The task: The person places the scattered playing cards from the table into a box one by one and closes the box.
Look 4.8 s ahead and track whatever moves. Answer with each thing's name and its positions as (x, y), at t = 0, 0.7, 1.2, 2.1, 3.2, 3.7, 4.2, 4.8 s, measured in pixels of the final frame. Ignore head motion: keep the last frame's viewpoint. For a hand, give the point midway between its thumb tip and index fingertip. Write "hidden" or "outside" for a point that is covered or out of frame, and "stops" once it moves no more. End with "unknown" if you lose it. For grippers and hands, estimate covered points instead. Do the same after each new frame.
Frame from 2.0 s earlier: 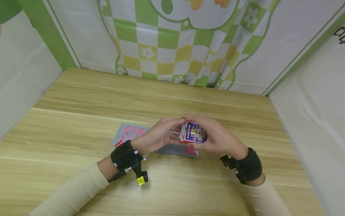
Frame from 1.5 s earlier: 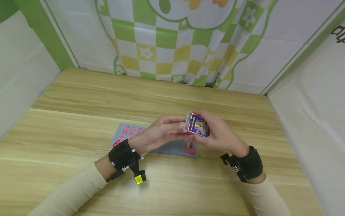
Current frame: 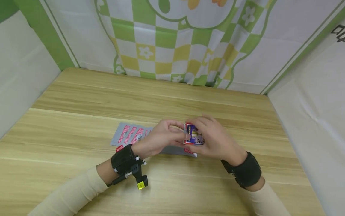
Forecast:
purple and red card box: (194, 134) (210, 126) (217, 122) (215, 124) (213, 125) (208, 128) (205, 127) (206, 127)
red-backed playing card: (189, 151) (189, 151) (194, 144) (193, 141) (189, 117) (192, 119) (196, 122) hidden
left hand: (183, 133) (181, 127) (186, 139) (185, 138) (182, 118) (187, 118) (191, 121) (192, 123)
right hand: (181, 134) (197, 127) (204, 123) (203, 124) (201, 127) (196, 129) stops

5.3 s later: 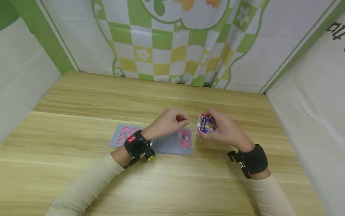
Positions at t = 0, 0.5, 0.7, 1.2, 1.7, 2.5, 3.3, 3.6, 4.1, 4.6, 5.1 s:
red-backed playing card: (184, 139) (184, 139) (185, 139) (187, 141) (184, 121) (186, 121) (187, 125) (191, 123) (191, 125) hidden hidden
left hand: (184, 123) (180, 131) (178, 136) (178, 136) (178, 118) (179, 120) (184, 124) (184, 121) (186, 124) (188, 123) (180, 133)

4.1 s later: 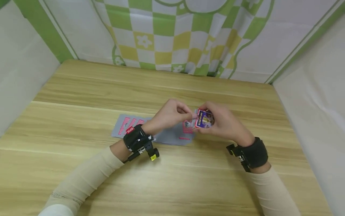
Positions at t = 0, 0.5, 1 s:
left hand: (188, 116) (191, 115) (182, 124)

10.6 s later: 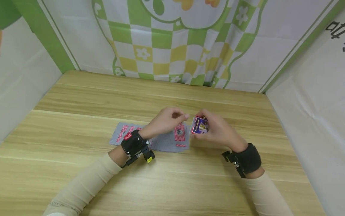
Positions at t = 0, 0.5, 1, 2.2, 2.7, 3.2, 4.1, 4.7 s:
red-backed playing card: (180, 133) (180, 133) (179, 132) (184, 118) (187, 118) (191, 119) hidden hidden
left hand: (183, 120) (173, 131) (173, 131) (180, 117) (182, 117) (178, 114) (184, 122) (176, 131)

